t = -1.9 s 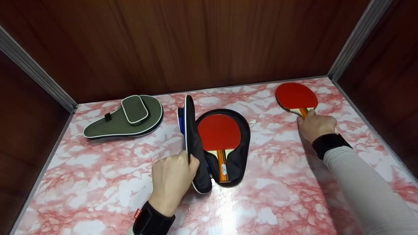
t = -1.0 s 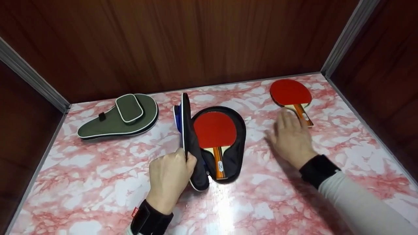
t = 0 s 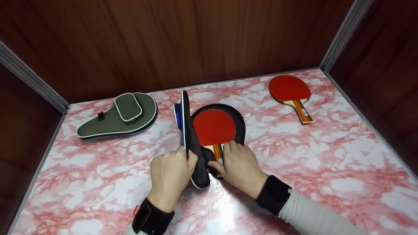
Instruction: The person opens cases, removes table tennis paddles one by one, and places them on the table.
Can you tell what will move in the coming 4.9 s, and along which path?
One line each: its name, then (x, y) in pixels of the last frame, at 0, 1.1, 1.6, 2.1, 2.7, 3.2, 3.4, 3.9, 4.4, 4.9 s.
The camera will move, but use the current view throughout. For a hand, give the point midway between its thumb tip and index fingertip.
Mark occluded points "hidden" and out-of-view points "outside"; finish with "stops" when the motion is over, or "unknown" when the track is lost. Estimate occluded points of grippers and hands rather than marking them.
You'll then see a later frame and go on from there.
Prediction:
red table tennis paddle: (215, 133) (216, 132) (217, 129) (216, 128) (222, 126) (244, 112) (261, 103) (285, 92) (294, 88) (293, 88)
right hand: (221, 155) (228, 159) (234, 150) (238, 147) (245, 142) (268, 129) (280, 122) (301, 111) (310, 106) (308, 106)

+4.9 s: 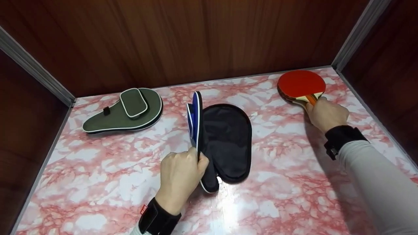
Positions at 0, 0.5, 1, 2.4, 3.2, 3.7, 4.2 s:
blue paddle case: (205, 140) (205, 140) (205, 141) (218, 134) (222, 136) (222, 138) (224, 139)
left hand: (199, 157) (199, 157) (200, 157) (231, 147) (242, 146) (247, 151) (252, 167)
right hand: (318, 106) (318, 108) (316, 110) (293, 118) (274, 132) stops

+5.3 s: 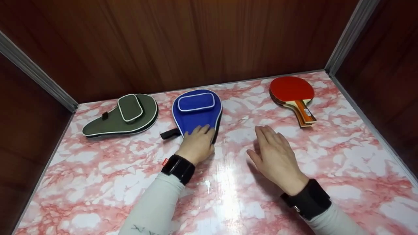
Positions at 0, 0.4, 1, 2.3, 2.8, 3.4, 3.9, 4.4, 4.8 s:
blue paddle case: (197, 116) (190, 111) stops
green paddle case: (124, 117) (124, 117) (124, 117) (124, 117) (122, 125) (126, 155) (152, 173) (186, 176) (220, 180)
left hand: (217, 135) (208, 127) (204, 120) (146, 118) (144, 129) (153, 159) (181, 180) (213, 192) (238, 198)

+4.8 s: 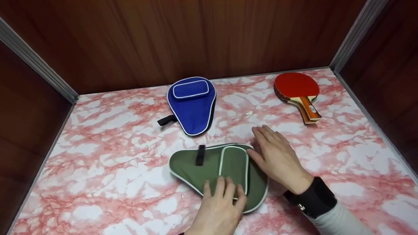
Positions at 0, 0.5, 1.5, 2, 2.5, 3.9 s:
blue paddle case: (192, 104) (192, 104) (188, 103) (157, 105) (149, 106) (147, 106)
green paddle case: (224, 174) (241, 171) (247, 167) (247, 167) (247, 167) (223, 140)
left hand: (242, 192) (248, 193) (202, 121) (174, 121) (167, 121) (233, 143)
right hand: (254, 137) (249, 146) (261, 152) (261, 151) (261, 151) (257, 146)

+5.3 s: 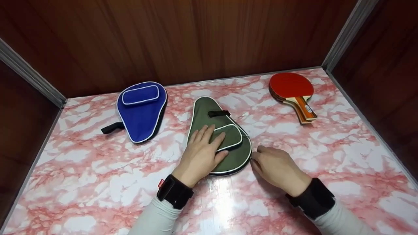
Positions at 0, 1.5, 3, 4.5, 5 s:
green paddle case: (218, 138) (219, 147) (217, 148) (221, 142) (221, 141)
right hand: (256, 160) (266, 146) (263, 157) (268, 147) (268, 146)

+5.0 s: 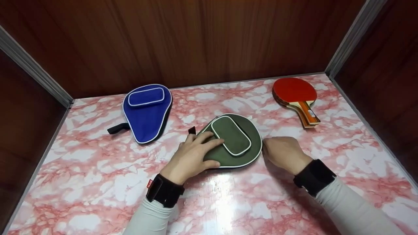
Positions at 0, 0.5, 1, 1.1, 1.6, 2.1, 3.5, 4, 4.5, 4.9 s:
left hand: (225, 150) (225, 150) (225, 150) (225, 150) (226, 150) (232, 157) unknown
right hand: (271, 150) (269, 157) (266, 166) (266, 167) (260, 167) (270, 151) (266, 148) (261, 156) (257, 166) (256, 173)

